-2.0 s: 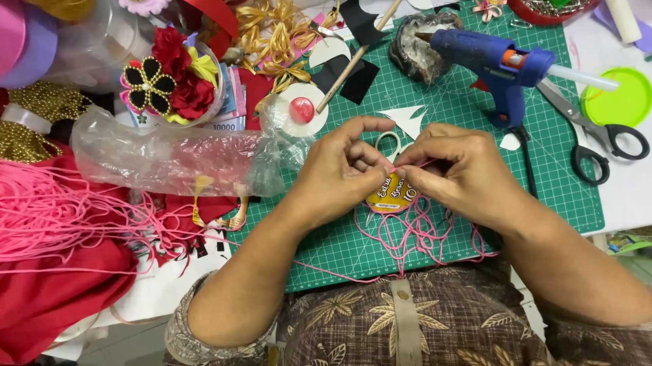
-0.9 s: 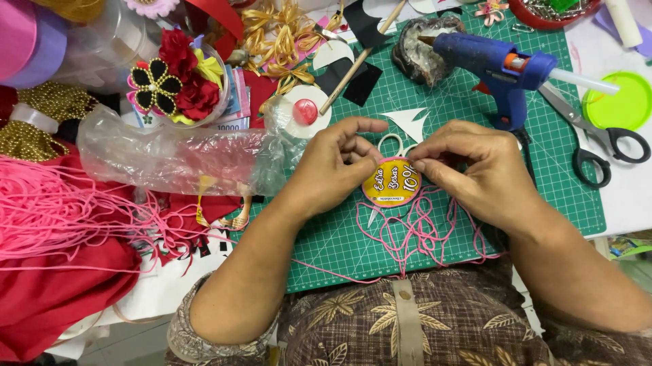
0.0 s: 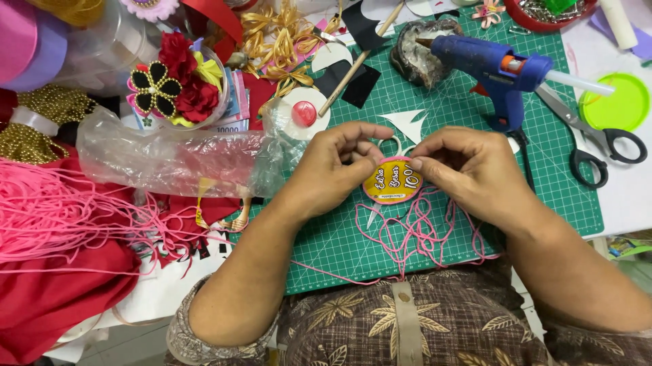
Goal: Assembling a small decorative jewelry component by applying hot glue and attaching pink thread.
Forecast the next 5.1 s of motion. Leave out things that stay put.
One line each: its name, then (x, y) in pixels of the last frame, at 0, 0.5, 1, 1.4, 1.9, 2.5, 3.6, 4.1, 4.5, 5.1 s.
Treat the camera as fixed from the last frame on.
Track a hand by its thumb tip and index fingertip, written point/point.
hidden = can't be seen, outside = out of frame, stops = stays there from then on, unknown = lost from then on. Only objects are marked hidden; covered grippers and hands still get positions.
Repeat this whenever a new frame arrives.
left hand: (375, 163)/(391, 134) (379, 160)/(398, 149) (387, 166)/(395, 158) (380, 166)/(391, 158) (379, 168)/(391, 160) (382, 158)/(398, 145) (381, 164)/(402, 152) (380, 167)/(401, 155) (386, 177)/(400, 166) (385, 176)/(398, 168)

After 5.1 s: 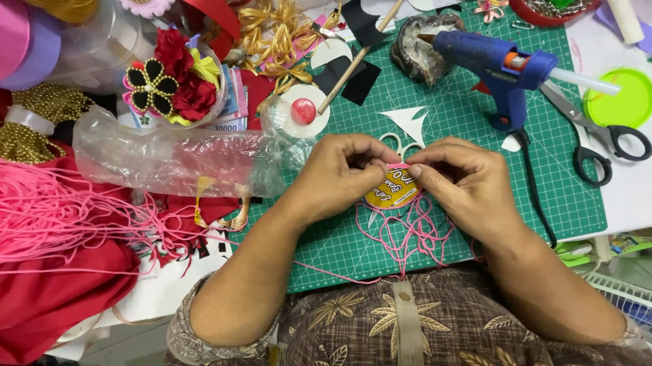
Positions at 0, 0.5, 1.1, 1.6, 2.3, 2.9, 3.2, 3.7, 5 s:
yellow printed cardboard disc: (393, 186) (391, 192) (389, 197) (389, 198) (392, 181) (394, 178) (398, 180) (400, 188) (409, 193)
left hand: (384, 175)/(398, 166) (387, 176)/(400, 166) (386, 178)/(397, 165) (390, 178)/(395, 164) (380, 162)/(390, 141) (385, 163)/(400, 147) (389, 167)/(404, 151) (395, 175)/(407, 159) (399, 177)/(406, 133)
right hand: (412, 166)/(406, 162) (409, 172)/(402, 167) (404, 174)/(398, 173) (404, 175)/(398, 175) (414, 161)/(407, 156) (414, 157)/(415, 148) (413, 156)/(413, 150) (413, 167)/(413, 163) (417, 169)/(415, 170)

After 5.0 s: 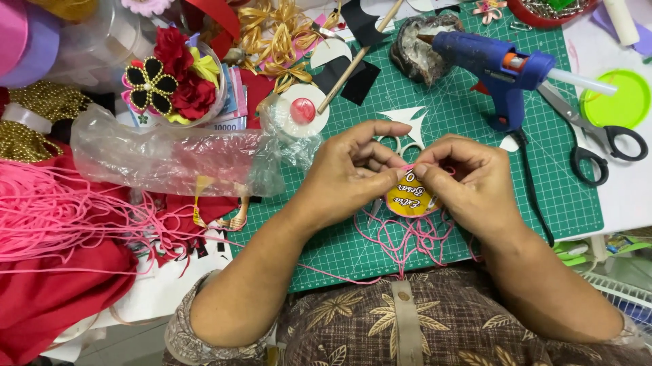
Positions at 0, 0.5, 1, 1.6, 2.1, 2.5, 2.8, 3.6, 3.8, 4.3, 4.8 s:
yellow printed cardboard disc: (410, 192) (411, 188) (410, 194) (411, 197) (408, 167) (408, 176) (406, 183) (412, 186) (418, 177) (393, 175) (382, 146)
left hand: (400, 177)/(407, 132) (399, 171)/(407, 131) (400, 175)/(408, 134) (403, 179)/(411, 139) (387, 154)/(394, 120) (393, 167)/(404, 148) (393, 168)/(401, 158) (406, 169)/(413, 160) (405, 146)/(413, 121) (376, 134)/(426, 135) (355, 119)/(401, 100)
right hand: (417, 169)/(416, 170) (420, 165)/(420, 165) (416, 170)/(415, 169) (413, 174)/(411, 173) (425, 150)/(429, 133) (421, 155)/(422, 147) (421, 157)/(418, 151) (420, 159)/(419, 160) (426, 147)/(425, 145) (395, 152)/(397, 145) (394, 163)/(392, 151)

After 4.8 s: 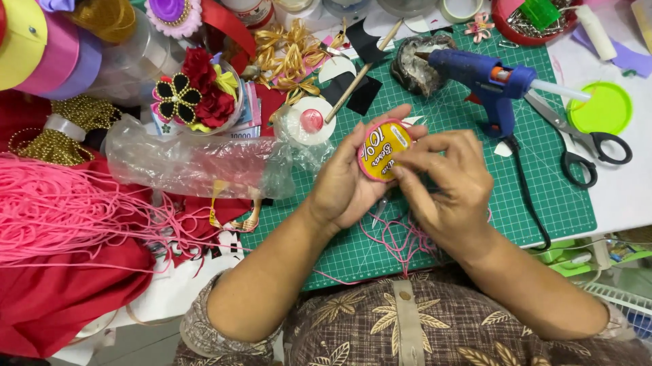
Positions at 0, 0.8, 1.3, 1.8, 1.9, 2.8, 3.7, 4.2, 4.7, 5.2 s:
yellow printed cardboard disc: (385, 150) (381, 152) (379, 153) (378, 153) (377, 152) (378, 153) (377, 152) (378, 152) (375, 152) (390, 177)
left hand: (360, 127)/(401, 110) (349, 137)/(389, 115) (347, 139)/(383, 117) (348, 141)/(384, 117) (348, 140)/(383, 117) (348, 139)/(382, 117) (351, 141)/(379, 117) (354, 141)/(383, 118) (334, 125)/(374, 112) (385, 148)/(421, 160)
right hand: (396, 164)/(394, 153) (375, 181)/(379, 180) (374, 180)/(377, 180) (374, 181)/(375, 180) (374, 181)/(376, 179) (376, 179)/(379, 179) (376, 177)/(379, 177) (378, 178)/(378, 178) (408, 178)/(410, 167) (409, 194)/(418, 124)

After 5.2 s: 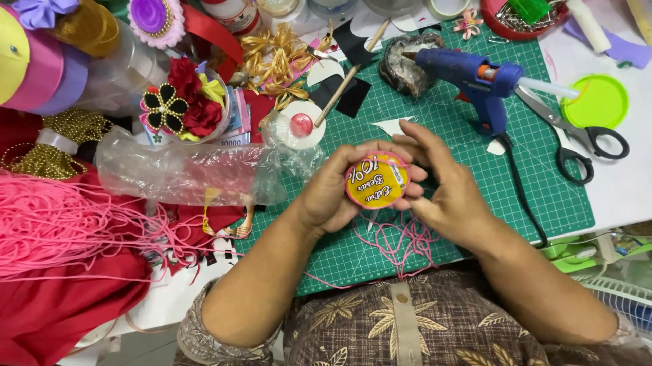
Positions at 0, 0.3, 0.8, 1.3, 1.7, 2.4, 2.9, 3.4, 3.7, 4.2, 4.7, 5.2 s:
yellow printed cardboard disc: (377, 179) (367, 157) (368, 157) (368, 151) (368, 150) (370, 150) (372, 150) (371, 150) (370, 150) (370, 150) (366, 148) (363, 145)
blue hot glue gun: (476, 79) (476, 79) (476, 79) (522, 87) (454, 178) (444, 177) (448, 176) (456, 170) (462, 169) (457, 170) (466, 167) (464, 167)
left hand: (370, 150)/(408, 161) (346, 122)/(397, 130) (342, 122)/(401, 127) (336, 120)/(393, 118) (337, 121)/(392, 110) (342, 125)/(394, 112) (343, 125)/(396, 114) (345, 125)/(397, 114) (342, 125)/(394, 113) (343, 125)/(395, 114) (336, 122)/(392, 111) (330, 119)/(388, 108)
right hand: (398, 195)/(404, 125) (421, 177)/(420, 168) (487, 127)/(527, 92) (497, 114)/(502, 88) (444, 194)/(451, 177) (433, 194)/(440, 175) (436, 194)/(445, 180) (444, 188)/(454, 174) (449, 186)/(461, 172) (445, 188)/(458, 174) (452, 184)/(467, 176) (450, 184)/(465, 175)

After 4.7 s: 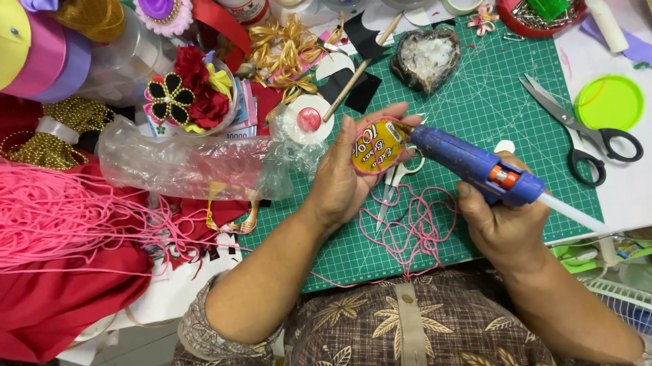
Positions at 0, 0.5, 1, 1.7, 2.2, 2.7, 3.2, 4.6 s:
yellow printed cardboard disc: (378, 145) (374, 142) (371, 140) (360, 133) (357, 133) (353, 131) (361, 137) (384, 171)
blue hot glue gun: (479, 168) (477, 167) (474, 168) (458, 179) (455, 182) (538, 84) (484, 78) (484, 78)
left hand: (349, 118)/(404, 108) (342, 115)/(400, 105) (336, 112)/(395, 101) (321, 108)/(379, 93) (319, 107)/(378, 93) (310, 105)/(371, 91) (339, 119)/(381, 92) (381, 144)/(413, 143)
right hand: (463, 184)/(479, 176) (462, 184)/(476, 175) (459, 184)/(472, 176) (446, 197)/(460, 184) (445, 199)/(456, 190) (519, 101)/(518, 104) (574, 108)/outside (434, 154)/(433, 149)

